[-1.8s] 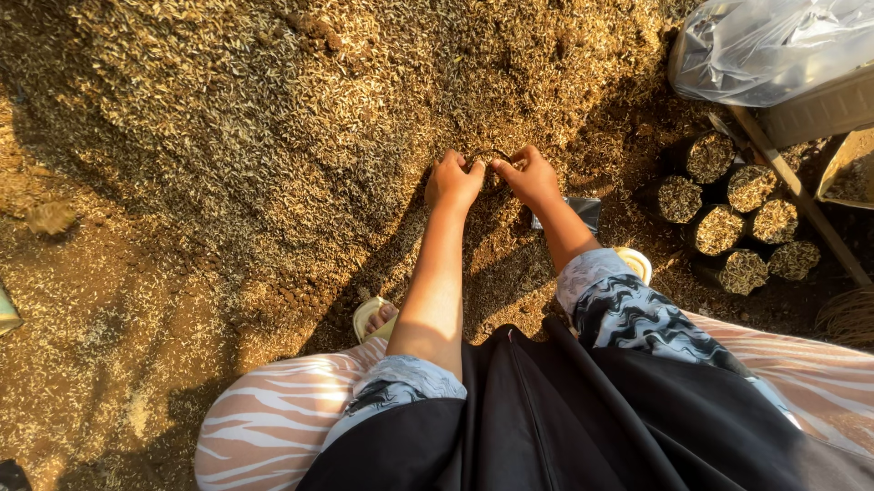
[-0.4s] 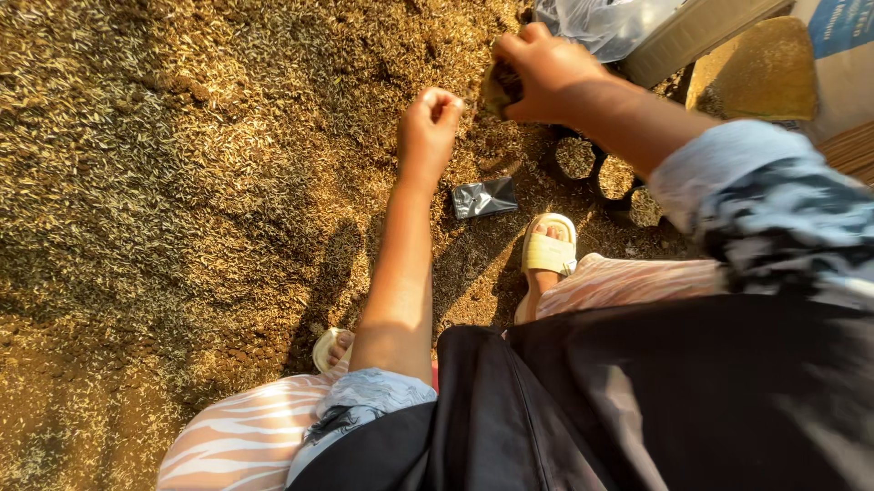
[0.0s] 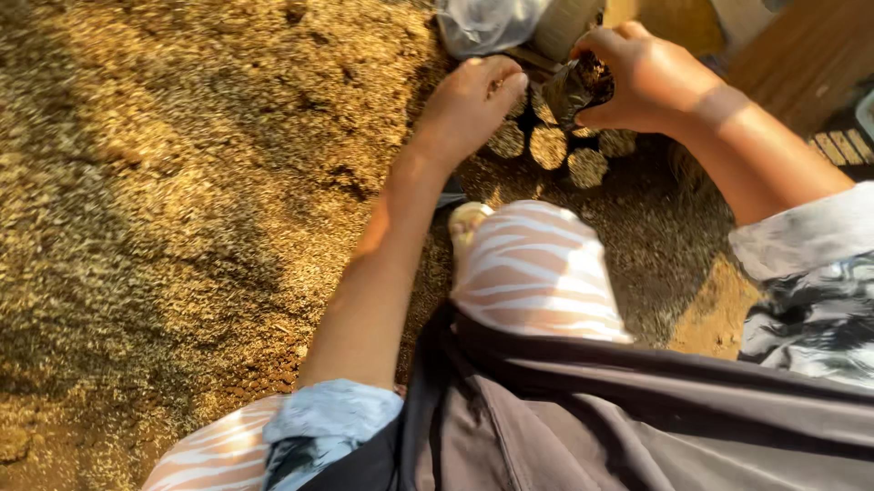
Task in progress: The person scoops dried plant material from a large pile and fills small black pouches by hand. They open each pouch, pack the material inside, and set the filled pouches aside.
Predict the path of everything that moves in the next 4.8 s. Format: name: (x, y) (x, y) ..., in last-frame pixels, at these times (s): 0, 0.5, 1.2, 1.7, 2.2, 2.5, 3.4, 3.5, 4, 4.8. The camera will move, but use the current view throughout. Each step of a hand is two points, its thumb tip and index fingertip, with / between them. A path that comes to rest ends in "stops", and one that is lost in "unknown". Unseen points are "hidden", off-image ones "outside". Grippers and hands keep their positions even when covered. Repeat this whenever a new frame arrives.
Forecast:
filled black pouch: (579, 86) (648, 144) (655, 156) (671, 142) (669, 152) stops
stack of flat black pouches: (451, 194) (451, 194) (451, 194) (451, 194) (451, 194) (451, 194) (381, 175) (381, 171) (392, 177) (391, 174)
left hand: (521, 80)/(517, 76) (553, 86)/(540, 91) (480, 113)/(482, 117) (417, 147)/(417, 149) (415, 144)/(414, 141) (402, 146)/(405, 145) (351, 165)/(378, 161) (353, 162)/(384, 159) (359, 163)/(391, 166) (380, 169)/(394, 175)
right hand: (584, 125)/(578, 45) (627, 172)/(654, 132) (635, 178)/(670, 144) (629, 176)/(669, 141) (616, 136)/(617, 117) (456, 161)/(449, 143) (380, 185)/(367, 146) (377, 188)/(357, 149) (383, 169)/(383, 161) (374, 173)/(378, 166)

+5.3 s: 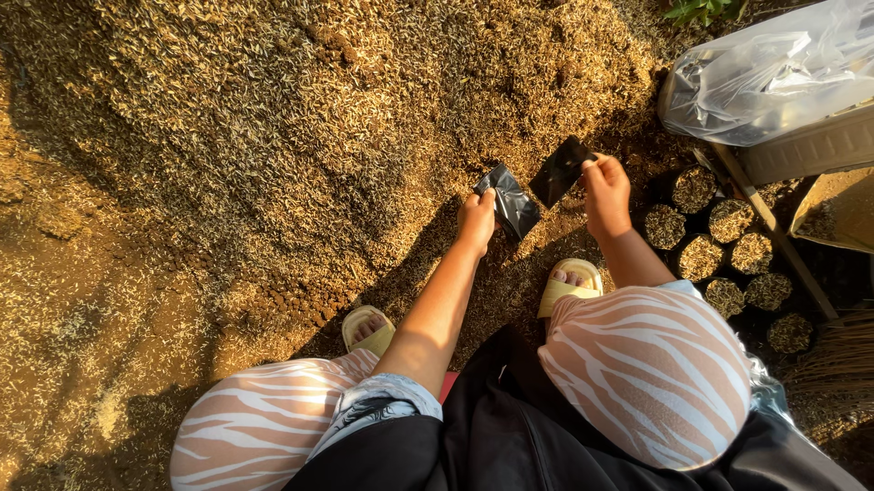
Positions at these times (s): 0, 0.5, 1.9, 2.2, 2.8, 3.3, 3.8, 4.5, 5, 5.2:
stack of flat black pouches: (509, 202) (575, 224) stops
black plastic pouch: (560, 170) (589, 166) (465, 131) (466, 130) (454, 131) (456, 150) (451, 144) (457, 111) (469, 109) (461, 124)
left hand: (491, 193)/(496, 209) (570, 187)/(561, 181) (462, 134)/(466, 142) (457, 135)/(459, 140) (445, 135)/(448, 140) (435, 144)/(436, 152) (435, 140)/(431, 144) (453, 137)/(454, 143) stops
right hand: (584, 163)/(585, 161) (608, 158)/(618, 152) (471, 122)/(469, 133) (469, 127)/(469, 133) (450, 126)/(452, 134) (448, 130)/(452, 125) (445, 119)/(452, 107) (470, 98)/(473, 109) (479, 122)/(487, 106) (482, 115)/(492, 94)

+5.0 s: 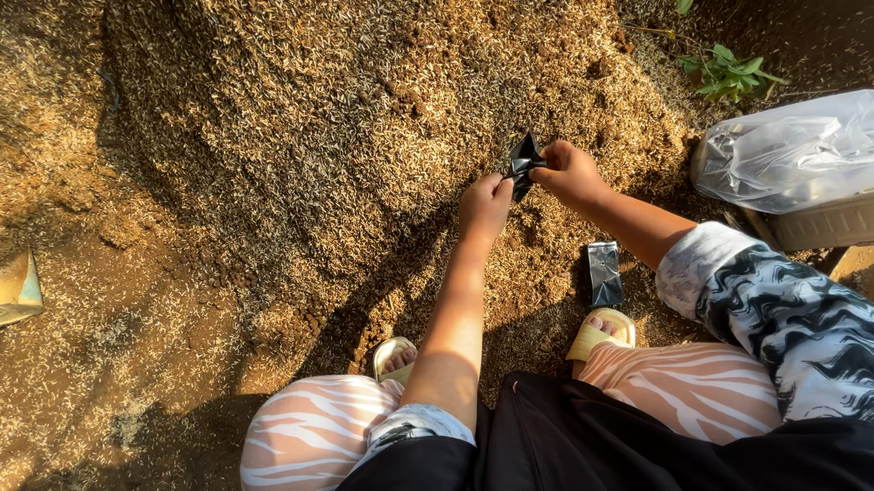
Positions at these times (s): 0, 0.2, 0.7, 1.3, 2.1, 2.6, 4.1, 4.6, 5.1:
black plastic pouch: (524, 166) (517, 178) (529, 166) (529, 184) (533, 179) (545, 186) (544, 190) (548, 183) (529, 211)
left hand: (507, 185)/(507, 202) (507, 184)/(507, 199) (506, 180)/(509, 199) (522, 193)/(519, 191) (518, 190)/(513, 189) (519, 184)/(515, 184) (520, 196)/(517, 196) (504, 202)/(514, 203) (507, 196)/(506, 187)
right hand: (533, 178)/(539, 166) (536, 173)/(545, 158) (556, 166)/(560, 145) (545, 183)/(549, 177) (535, 193)/(563, 160) (561, 186)/(560, 182) (554, 158)/(542, 182) (535, 206)/(541, 214) (540, 240)/(540, 236)

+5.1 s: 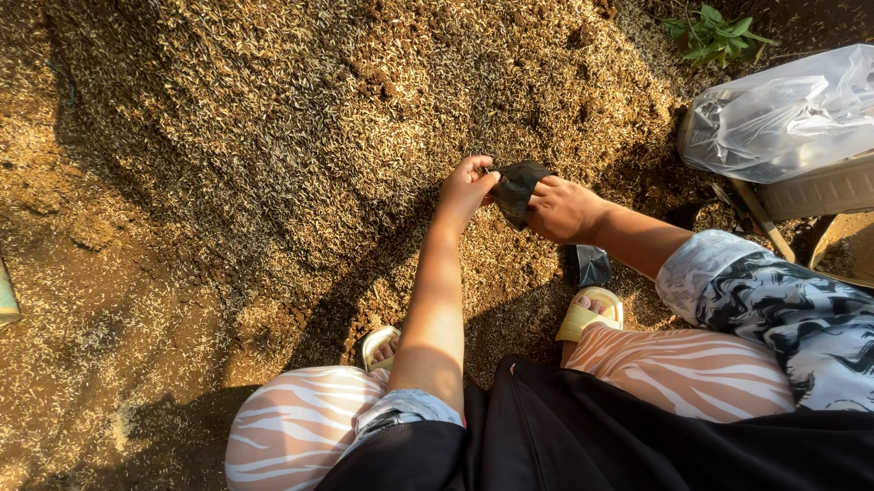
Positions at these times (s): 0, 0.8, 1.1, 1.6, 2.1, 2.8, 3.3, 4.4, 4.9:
black plastic pouch: (519, 191) (530, 173) (531, 184) (525, 187) (498, 181) (500, 197) (507, 221) (509, 198) (505, 210)
left hand: (495, 176)/(494, 166) (497, 164)/(498, 174) (515, 176)/(502, 166) (530, 184)/(514, 166) (477, 168)/(480, 173) (483, 188)/(484, 192) (490, 213)/(489, 209) (487, 191)/(486, 198) (484, 208)/(482, 213)
right hand: (531, 221)/(531, 216) (550, 150)/(530, 168) (547, 138)/(515, 164) (521, 150)/(497, 187) (537, 155)/(540, 133) (496, 237)/(497, 226) (535, 183)/(535, 180) (488, 245)/(509, 219) (534, 190)/(541, 192)

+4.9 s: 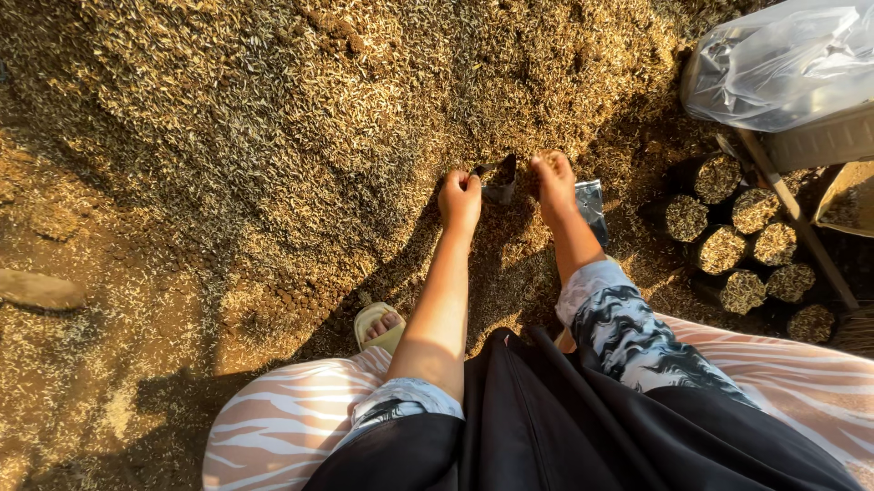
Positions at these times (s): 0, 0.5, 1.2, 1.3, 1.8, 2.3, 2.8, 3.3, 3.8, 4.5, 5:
black plastic pouch: (498, 179) (504, 192) (503, 193) (506, 190) (506, 192) (507, 195) (510, 202) (507, 200) (506, 198) (510, 204) (519, 199)
left hand: (476, 179)/(474, 184) (484, 176)/(480, 174) (482, 179)/(481, 185) (485, 181)/(481, 192) (489, 205)/(484, 200) (485, 195)/(478, 179) (491, 185)/(479, 190) (487, 197)/(486, 207) (490, 201)/(492, 211) (492, 201)/(488, 210) (496, 195)/(493, 191)
right hand: (530, 155)/(537, 156) (509, 157)/(510, 157) (508, 186)/(492, 167) (516, 173)/(515, 159) (513, 158)/(522, 139) (509, 152)/(513, 134) (520, 185)/(508, 175) (522, 198)/(511, 191) (495, 217)/(500, 212) (518, 228)/(500, 204) (522, 210)/(547, 204)

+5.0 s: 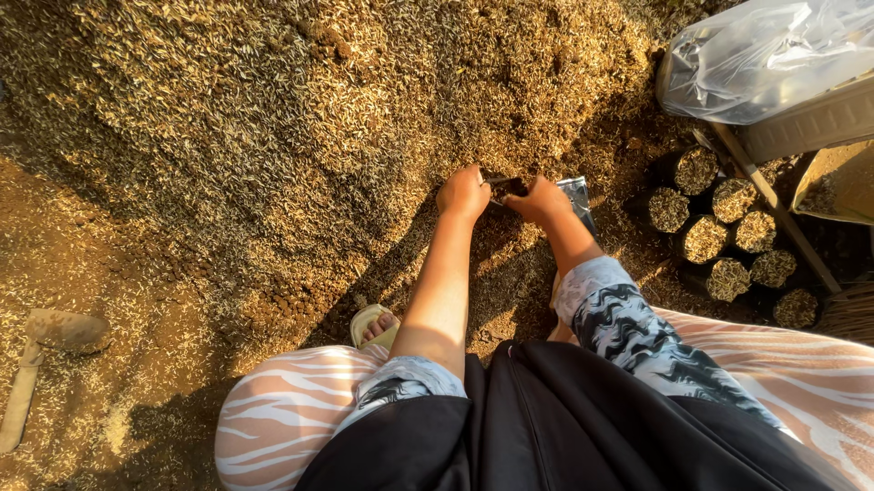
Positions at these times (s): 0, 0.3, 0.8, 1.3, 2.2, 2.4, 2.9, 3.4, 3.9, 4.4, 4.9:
black plastic pouch: (505, 191) (496, 185) (481, 187) (498, 191) (503, 193) (498, 193) (490, 199) (499, 197) (495, 205) (498, 198) (498, 196)
left hand: (483, 187)/(480, 184) (482, 197)/(472, 196) (474, 187)/(472, 179) (484, 184)/(478, 181) (482, 187)/(471, 186) (480, 184)/(479, 189) (474, 191)/(475, 195) (486, 203)/(476, 211) (485, 200)/(478, 223) (483, 213)/(477, 218) (485, 212)/(480, 228)
right hand: (509, 202)/(533, 195) (521, 184)/(510, 168) (471, 166)/(460, 132) (499, 162)/(502, 153) (530, 184)/(524, 181) (515, 216)/(486, 191) (504, 220)/(490, 211) (505, 177)/(512, 177) (484, 174)/(484, 149) (505, 194)/(502, 171) (511, 227)/(486, 200)

